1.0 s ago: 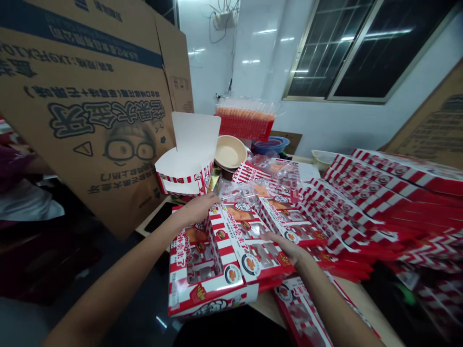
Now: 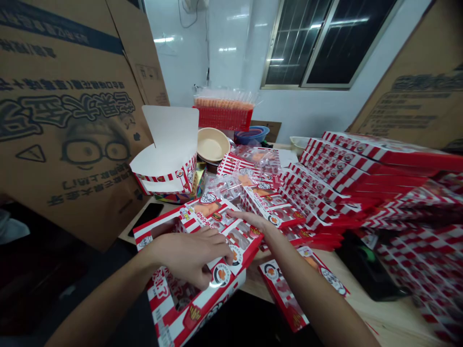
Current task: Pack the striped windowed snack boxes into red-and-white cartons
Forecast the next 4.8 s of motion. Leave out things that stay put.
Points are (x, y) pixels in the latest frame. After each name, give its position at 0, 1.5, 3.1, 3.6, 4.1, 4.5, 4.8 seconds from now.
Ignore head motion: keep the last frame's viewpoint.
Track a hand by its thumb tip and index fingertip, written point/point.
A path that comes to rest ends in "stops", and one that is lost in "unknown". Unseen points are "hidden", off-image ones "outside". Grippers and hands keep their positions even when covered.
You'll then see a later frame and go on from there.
red-and-white striped carton: (190, 284) (171, 274) (160, 245) (160, 245) (162, 245) (162, 241) (160, 243)
stack of striped windowed snack boxes: (221, 231) (216, 234) (217, 230) (237, 230) (232, 225) (210, 220) (212, 219)
left hand: (207, 278)/(229, 268) (218, 305)/(218, 275) (235, 223)/(214, 204) (252, 207)/(228, 184) (165, 231)/(167, 218) (188, 251)/(189, 230) (188, 254)/(187, 238)

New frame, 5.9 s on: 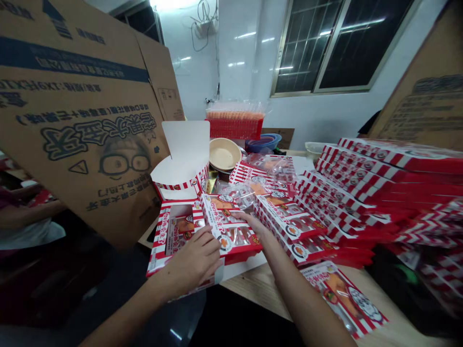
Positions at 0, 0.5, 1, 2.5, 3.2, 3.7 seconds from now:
red-and-white striped carton: (182, 249) (183, 249) (189, 261) (193, 263) (195, 265) (188, 240)
stack of striped windowed snack boxes: hidden (229, 228) (227, 229) (230, 248) hidden hidden
left hand: (221, 262)/(218, 262) (222, 264)/(218, 263) (191, 207)/(195, 193) (195, 220)/(205, 210) (193, 212)/(203, 201) (210, 260)/(215, 232)

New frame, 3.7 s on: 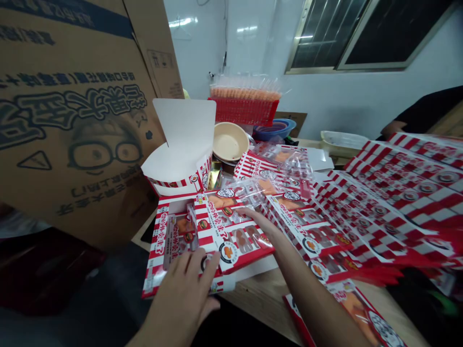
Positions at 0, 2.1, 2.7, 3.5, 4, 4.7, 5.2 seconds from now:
red-and-white striped carton: (184, 253) (144, 317) (211, 258) (223, 257) (218, 261) (232, 258) (233, 269)
stack of striped windowed snack boxes: hidden (128, 307) (204, 283) (219, 280) (213, 280) (230, 283) hidden

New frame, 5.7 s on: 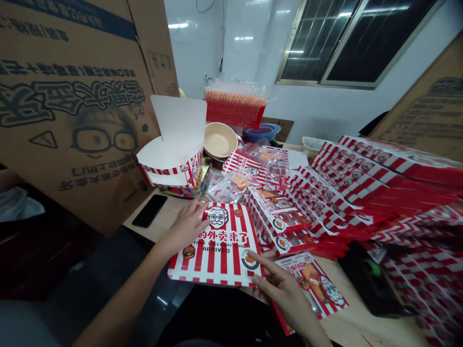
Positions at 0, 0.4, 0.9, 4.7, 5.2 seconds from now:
left hand: (210, 221)/(209, 204) (182, 260)/(188, 237) (176, 273)/(181, 264) (216, 271)/(223, 265) (215, 270)/(222, 265)
right hand: (252, 277)/(246, 253) (252, 267)/(247, 249) (259, 284)/(247, 272) unknown

